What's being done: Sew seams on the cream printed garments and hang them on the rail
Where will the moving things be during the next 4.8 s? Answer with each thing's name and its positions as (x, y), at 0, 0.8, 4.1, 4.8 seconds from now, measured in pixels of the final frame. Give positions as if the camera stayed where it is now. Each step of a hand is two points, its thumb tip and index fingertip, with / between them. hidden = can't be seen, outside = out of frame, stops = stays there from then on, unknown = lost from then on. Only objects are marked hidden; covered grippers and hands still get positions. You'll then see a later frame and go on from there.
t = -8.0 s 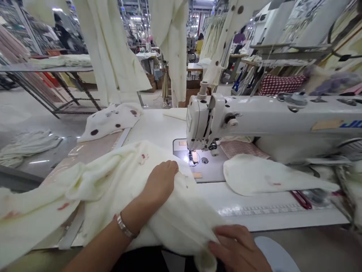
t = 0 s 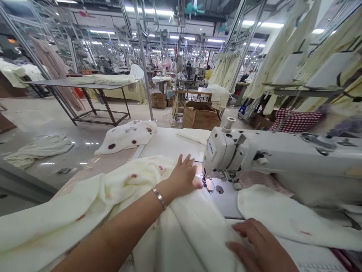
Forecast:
cream printed garment: (153, 204) (168, 252) (157, 211) (161, 214)
left hand: (202, 182)/(200, 175) (169, 185)/(173, 205) (208, 198)/(205, 192) outside/(232, 239)
right hand: (231, 240)/(232, 229) outside/(243, 263) unknown

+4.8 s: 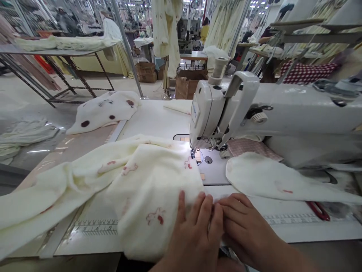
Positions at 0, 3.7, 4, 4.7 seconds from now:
cream printed garment: (144, 189) (127, 196) (119, 205) (121, 195)
left hand: (239, 256)/(217, 204) (168, 164)/(169, 170) (178, 163)/(179, 166) (187, 192)/(190, 180)

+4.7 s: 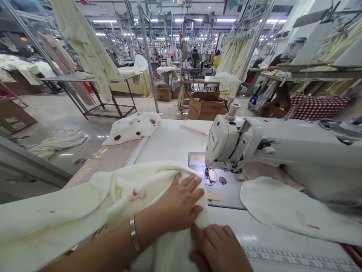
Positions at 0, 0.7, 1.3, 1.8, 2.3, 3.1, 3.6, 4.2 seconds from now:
cream printed garment: (144, 204) (148, 203) (148, 201) (151, 194) (156, 191) (160, 182) (159, 174) (158, 173)
left hand: (202, 209)/(205, 197) (195, 188)/(201, 183) (209, 209)/(207, 189) (210, 197)/(209, 183) (207, 187)/(206, 189) (201, 162)/(204, 153) (197, 211)/(203, 204) (193, 200)/(196, 204)
right hand: (200, 247)/(196, 230) (224, 192)/(214, 190) (218, 184)/(216, 183) (225, 174)/(222, 176) (212, 203)/(211, 203) (219, 179)/(220, 184) (212, 206)/(204, 201) (213, 206)/(206, 206)

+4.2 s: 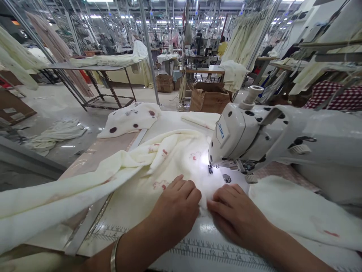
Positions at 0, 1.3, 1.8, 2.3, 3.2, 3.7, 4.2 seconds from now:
cream printed garment: (156, 170) (161, 159) (162, 157) (161, 158) (163, 160) (164, 154) (149, 181)
left hand: (194, 202)/(198, 205) (206, 177)/(208, 163) (207, 181)/(208, 173) (207, 179)/(208, 175) (206, 184)/(206, 189) (209, 168)/(204, 172) (199, 185)/(196, 188)
right hand: (216, 208)/(209, 208) (213, 185)/(207, 182) (228, 185)/(221, 181) (216, 186)/(215, 190) (232, 171)/(221, 175) (226, 175)/(222, 174) (215, 204)/(206, 198)

